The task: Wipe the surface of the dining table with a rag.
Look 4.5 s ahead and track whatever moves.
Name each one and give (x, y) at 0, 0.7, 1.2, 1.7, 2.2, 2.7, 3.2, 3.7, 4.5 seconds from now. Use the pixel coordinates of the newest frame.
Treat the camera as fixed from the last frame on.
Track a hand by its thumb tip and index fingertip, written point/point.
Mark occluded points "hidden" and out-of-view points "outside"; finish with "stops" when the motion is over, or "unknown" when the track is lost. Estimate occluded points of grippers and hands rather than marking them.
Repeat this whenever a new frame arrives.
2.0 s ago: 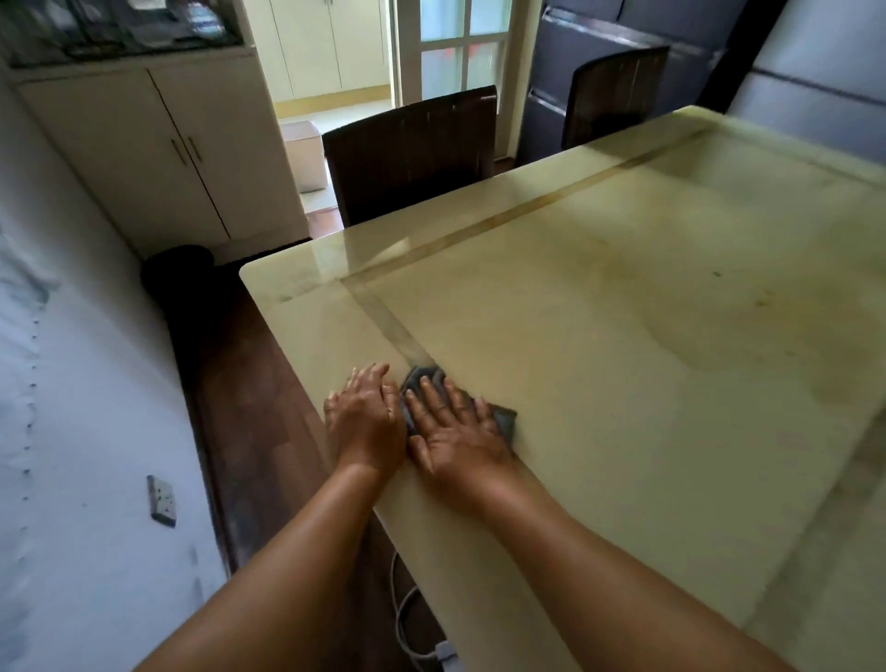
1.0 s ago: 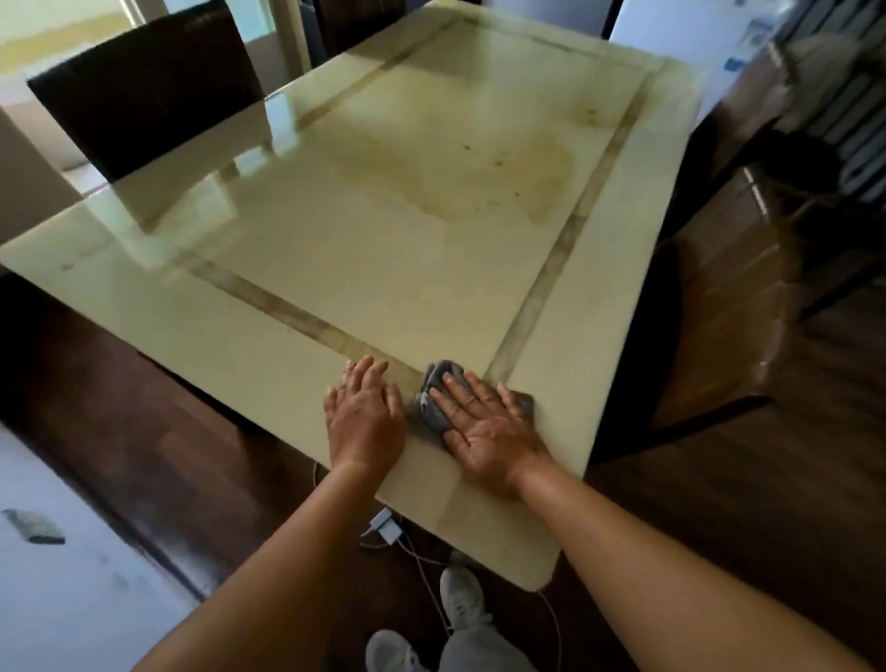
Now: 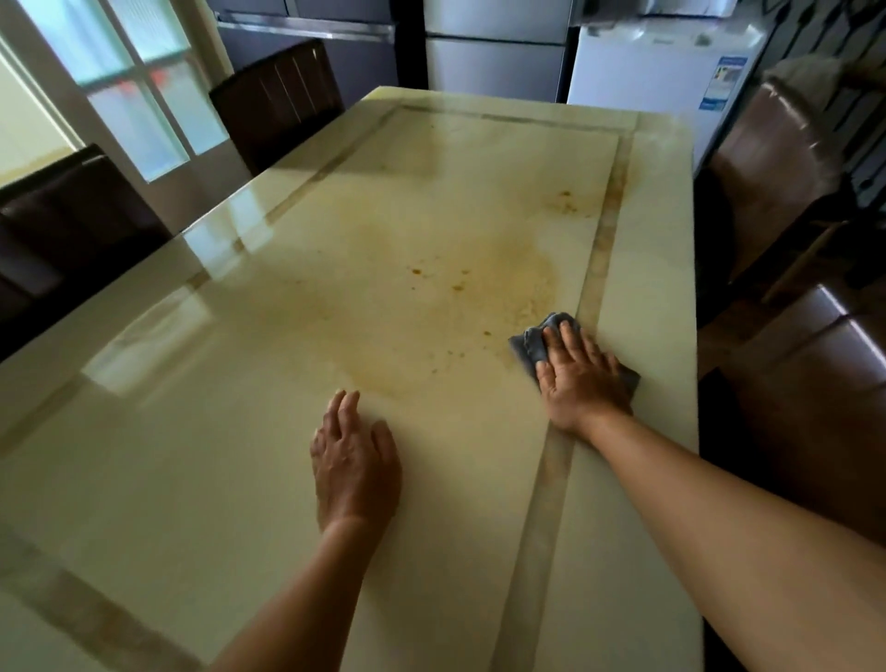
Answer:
dark gray rag: (568, 358) (333, 396) (344, 337) (278, 321) (261, 308) (155, 317) (161, 273) (264, 247) (275, 374)
left hand: (378, 420)/(354, 386) (275, 402)/(283, 384) (209, 368)/(209, 352) (200, 357)/(189, 333) (128, 357)/(127, 333) (117, 349)/(94, 320) (127, 348)/(95, 315) (119, 351)/(95, 317) (90, 467)/(95, 439)
right hand: (541, 357)/(550, 324) (287, 425)/(285, 376) (319, 347)/(322, 315) (248, 327)/(256, 295) (238, 318)/(241, 288) (124, 335)/(114, 311) (121, 282)/(132, 256) (233, 249)/(248, 228) (256, 394)/(247, 357)

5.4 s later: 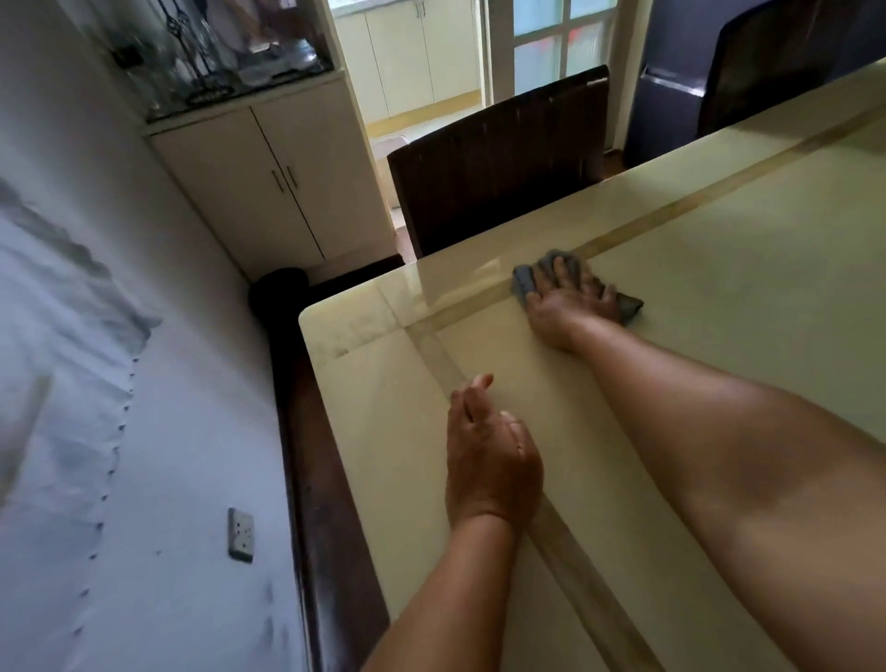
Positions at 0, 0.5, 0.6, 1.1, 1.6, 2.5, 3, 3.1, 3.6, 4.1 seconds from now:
dark gray rag: (570, 290) (473, 459) (498, 513) outside outside outside outside outside outside outside
left hand: (502, 409)/(489, 368) (461, 468)/(461, 467) (481, 537)/(495, 521) outside outside outside outside outside outside outside
right hand: (529, 288)/(537, 260) (444, 531)/(422, 451) (465, 599)/(439, 514) outside/(860, 635) outside outside outside outside outside outside

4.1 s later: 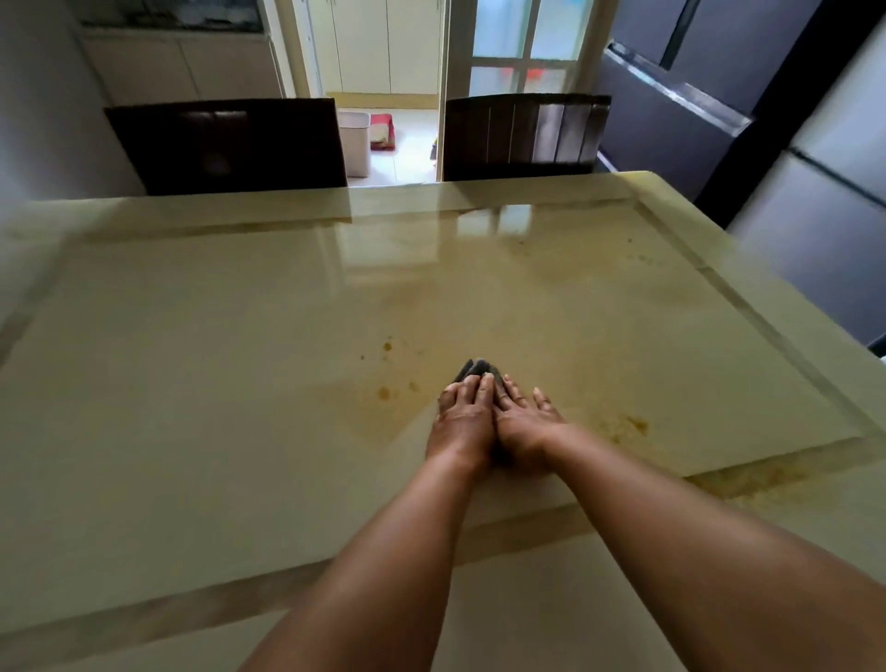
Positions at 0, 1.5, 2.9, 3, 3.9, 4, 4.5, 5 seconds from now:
dark gray rag: (487, 392) (355, 397) (424, 237) (407, 259) (430, 531) (437, 540) (445, 329) (460, 299)
left hand: (490, 418)/(484, 364) (309, 421)/(308, 391) (337, 264)/(333, 246) (343, 270)/(343, 252) (365, 513)/(367, 523) (363, 513)/(367, 524) (387, 382)/(389, 358) (385, 365)/(385, 336)
right hand: (484, 435)/(479, 377) (315, 426)/(300, 389) (405, 237)/(402, 220) (387, 262)/(378, 241) (399, 583)/(363, 526) (409, 586)/(371, 534) (429, 340)/(413, 310) (442, 304)/(438, 278)

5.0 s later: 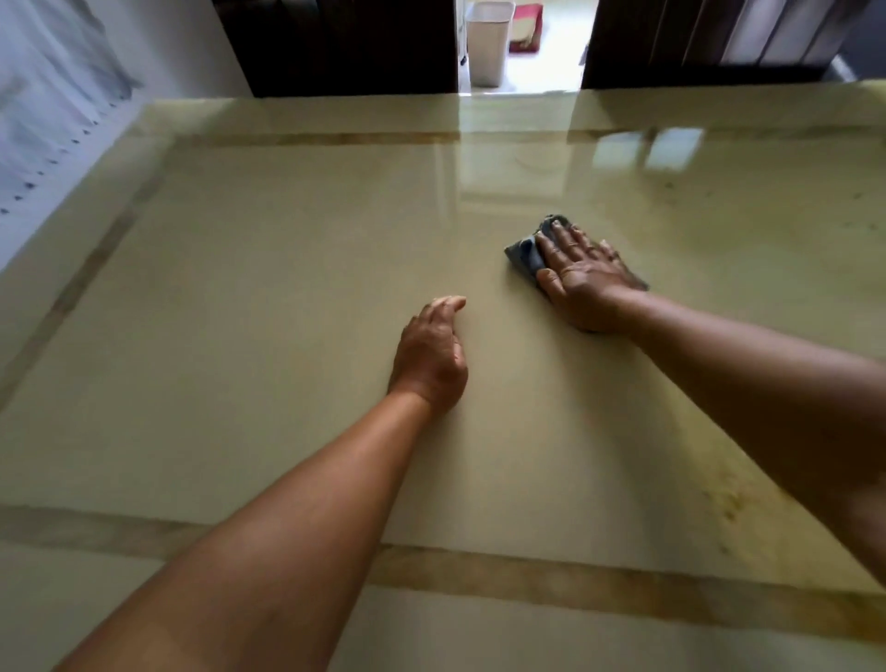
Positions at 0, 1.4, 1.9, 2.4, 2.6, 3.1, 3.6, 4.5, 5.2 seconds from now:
dark gray rag: (565, 260) (691, 361) (737, 290) (859, 632) outside outside outside outside outside
left hand: (446, 334)/(455, 296) (656, 405)/(651, 341) (628, 412)/(621, 358) (769, 614)/(732, 541) outside/(798, 668) outside outside/(873, 402) (881, 382)/(863, 347) outside
right hand: (539, 265)/(541, 228) (666, 375)/(644, 322) (724, 298)/(708, 256) outside/(763, 578) outside outside outside/(861, 405) outside outside

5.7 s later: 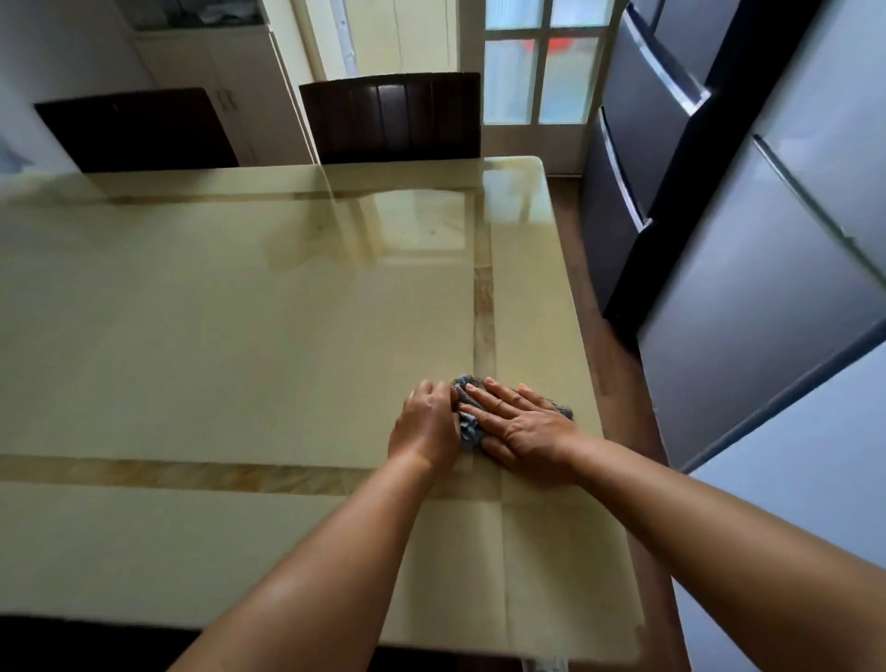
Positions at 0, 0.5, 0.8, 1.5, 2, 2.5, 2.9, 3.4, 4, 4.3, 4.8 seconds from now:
dark gray rag: (498, 412) (483, 274) (472, 233) (474, 172) (378, 234) (321, 240) (282, 213) (317, 176) (334, 174) (299, 192) (328, 173)
left hand: (454, 408)/(452, 396) (432, 279)/(418, 265) (430, 245)/(423, 233) (433, 216)/(431, 205) (341, 243)/(342, 236) (287, 254)/(277, 247) (263, 217)/(247, 210) (274, 212)/(263, 215) stops
right hand: (476, 432)/(456, 393) (465, 285)/(452, 261) (456, 241)/(448, 219) (455, 173)/(459, 159) (359, 244)/(352, 224) (298, 255)/(284, 238) (265, 235)/(245, 210) (300, 177)/(298, 164) (312, 178)/(311, 164) (284, 196)/(277, 183) (308, 175)/(307, 163)

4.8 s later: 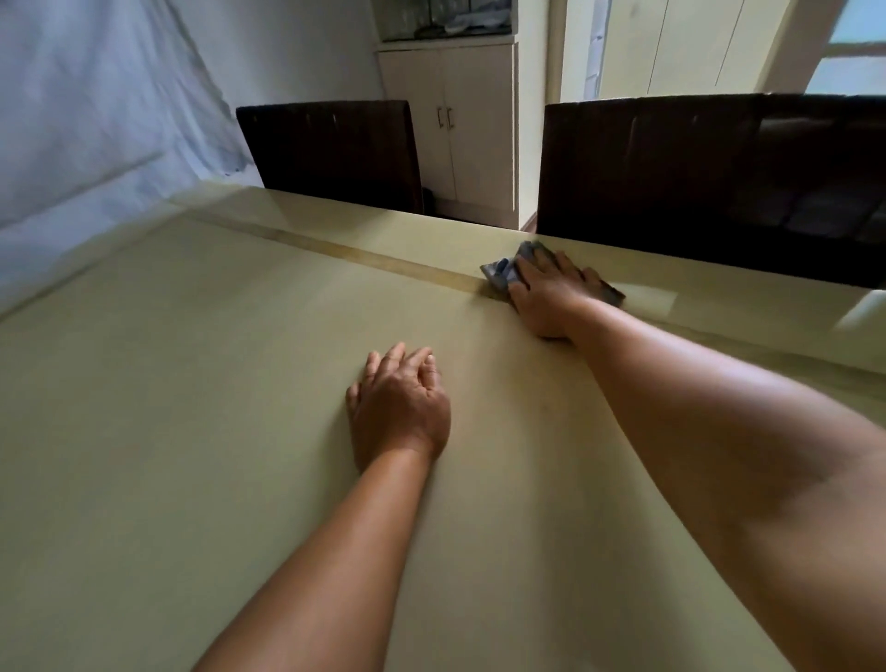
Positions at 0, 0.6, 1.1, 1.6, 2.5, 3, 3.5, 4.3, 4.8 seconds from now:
dark gray rag: (545, 277) (512, 367) (740, 377) (724, 365) outside outside outside outside outside
left hand: (425, 357)/(423, 345) (434, 354)/(428, 350) (449, 356)/(442, 356) (701, 419)/(685, 368) (841, 562)/(848, 472) outside outside outside outside/(219, 645)
right hand: (510, 277)/(517, 251) (458, 379)/(466, 335) (692, 376)/(699, 330) (681, 373)/(679, 324) (875, 586)/(861, 490) outside outside outside/(346, 621) outside/(311, 647)

